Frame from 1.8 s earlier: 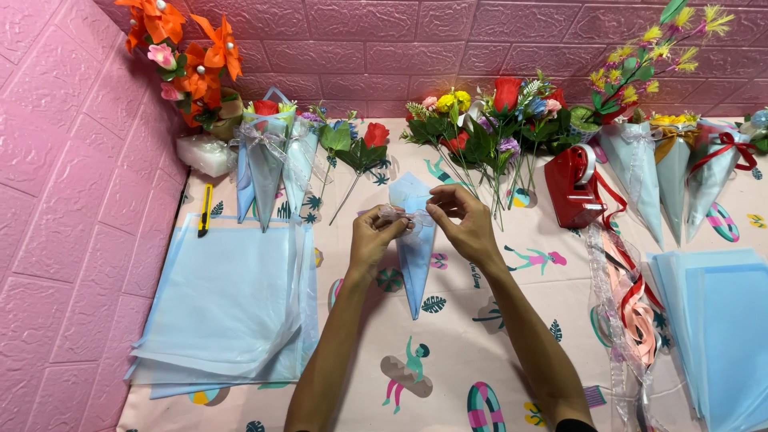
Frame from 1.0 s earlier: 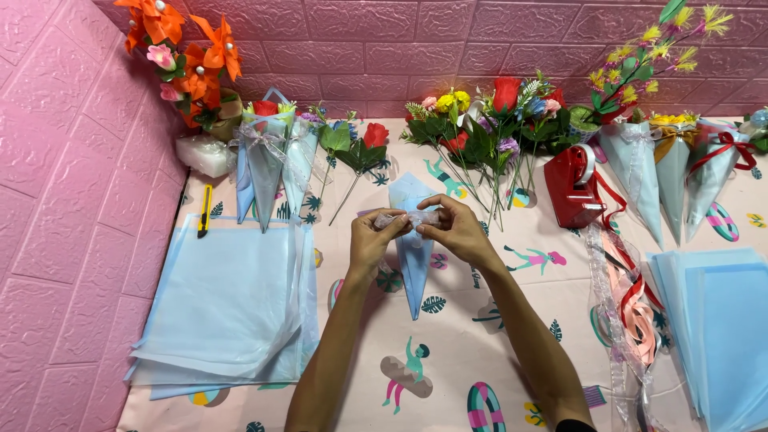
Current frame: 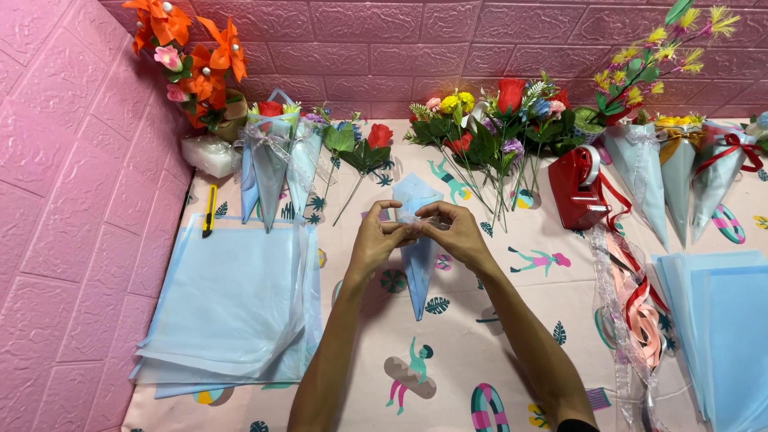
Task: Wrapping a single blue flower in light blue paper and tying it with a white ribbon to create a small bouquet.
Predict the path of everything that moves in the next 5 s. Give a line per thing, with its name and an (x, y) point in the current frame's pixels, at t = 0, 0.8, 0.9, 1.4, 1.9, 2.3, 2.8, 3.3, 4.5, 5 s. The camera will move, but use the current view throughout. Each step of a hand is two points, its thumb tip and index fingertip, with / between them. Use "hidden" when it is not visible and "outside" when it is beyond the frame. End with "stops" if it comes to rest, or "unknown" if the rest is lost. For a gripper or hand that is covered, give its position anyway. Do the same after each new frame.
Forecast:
sheer white ribbon: (412, 226) (412, 235) (413, 238) (416, 229) (417, 228) (413, 223) (411, 223) (414, 226) (418, 229) (394, 275)
left hand: (413, 228)/(403, 206) (408, 227)/(412, 215) (408, 232)/(414, 217) (416, 230)/(410, 220) (417, 231)/(412, 216) (411, 223)/(407, 212) (416, 229)/(408, 213) (408, 218)/(407, 217) (382, 200)/(402, 197) (337, 200)/(368, 192)
right hand: (414, 224)/(416, 212) (417, 242)/(416, 238) (417, 245)/(417, 241) (421, 229)/(423, 219) (421, 221)/(422, 206) (420, 227)/(420, 206) (417, 235)/(410, 217) (424, 229)/(420, 229) (422, 228)/(423, 224) (400, 273)/(382, 252)

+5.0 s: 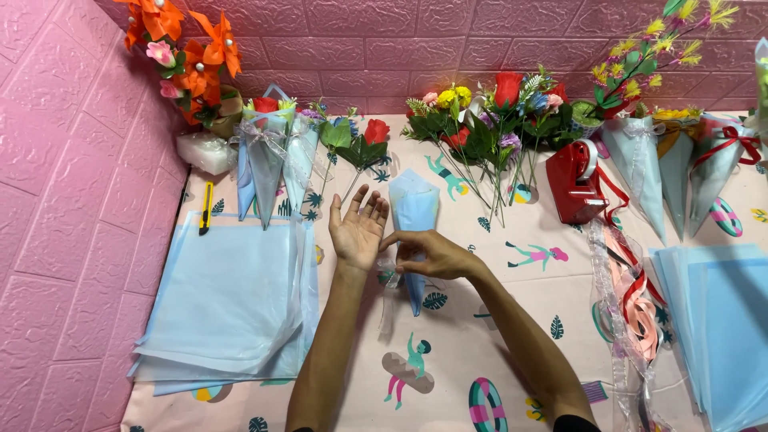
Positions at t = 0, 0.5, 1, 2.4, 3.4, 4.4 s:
sheer white ribbon: (391, 271) (400, 245) (415, 223) (410, 210) stops
piece of clear tape: hidden hidden hidden hidden (600, 197) (577, 184)
left hand: (334, 196)/(365, 188) (369, 192)/(385, 196) (417, 228)/(413, 206) (400, 212)/(392, 211) (406, 218)/(401, 210) (412, 219)/(408, 217)
right hand: (397, 269)/(379, 249) (402, 252)/(393, 234) (419, 223)/(419, 212) (431, 226)/(422, 206) (602, 184)/(601, 190) (578, 179)/(598, 146)

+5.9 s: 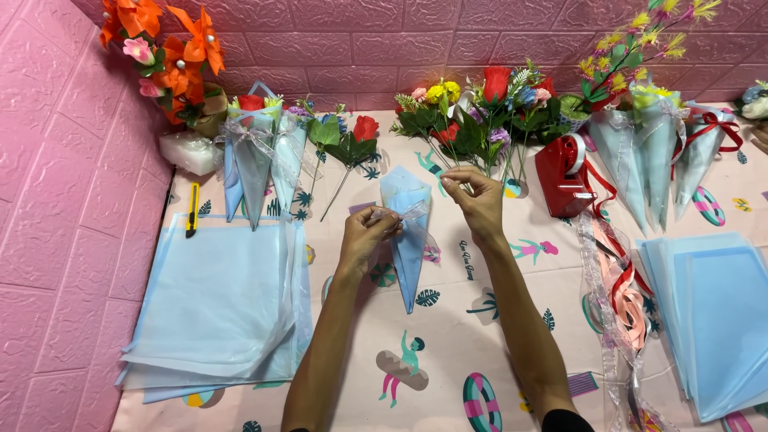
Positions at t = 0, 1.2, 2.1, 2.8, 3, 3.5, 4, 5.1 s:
piece of clear tape: (445, 178) (421, 210) hidden hidden hidden hidden hidden hidden
right hand: (440, 181)/(442, 172) (420, 211)/(438, 152) (404, 215)/(405, 197) (403, 214)/(408, 201) (401, 214)/(407, 187) (417, 216)/(415, 210) (414, 217)/(415, 215) (412, 204)/(409, 202)

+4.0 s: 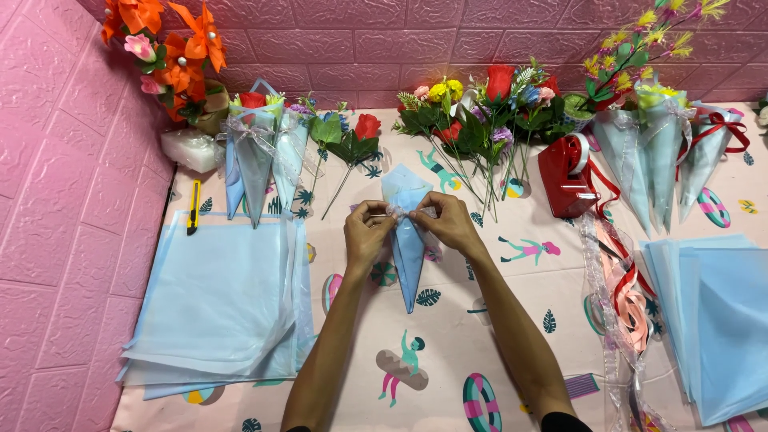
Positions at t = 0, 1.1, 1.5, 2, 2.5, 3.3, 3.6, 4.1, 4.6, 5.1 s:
light blue paper cone: (408, 235) (406, 236) (407, 235) (406, 233) (407, 231) (407, 232) (408, 230) (406, 234) (406, 236) (412, 202)
sheer white ribbon: (401, 215) (396, 216) (395, 213) (394, 211) (394, 210) (397, 210) (407, 212) (406, 216) (406, 216) (414, 194)
left hand: (396, 216)/(390, 205) (408, 227)/(395, 208) (408, 227)/(385, 199) (409, 228)/(382, 198) (409, 231)/(382, 198) (404, 232)/(383, 204) (392, 235)/(386, 222) (400, 265)/(398, 264) (401, 271)/(394, 269) (415, 286)/(415, 277)
right hand: (416, 216)/(416, 214) (413, 203)/(411, 201) (411, 203)/(411, 201) (409, 203)/(409, 199) (422, 196)/(406, 186) (423, 214)/(409, 217) (431, 226)/(428, 214) (416, 251)/(423, 260) (408, 198)/(411, 195) (420, 167)/(424, 166)

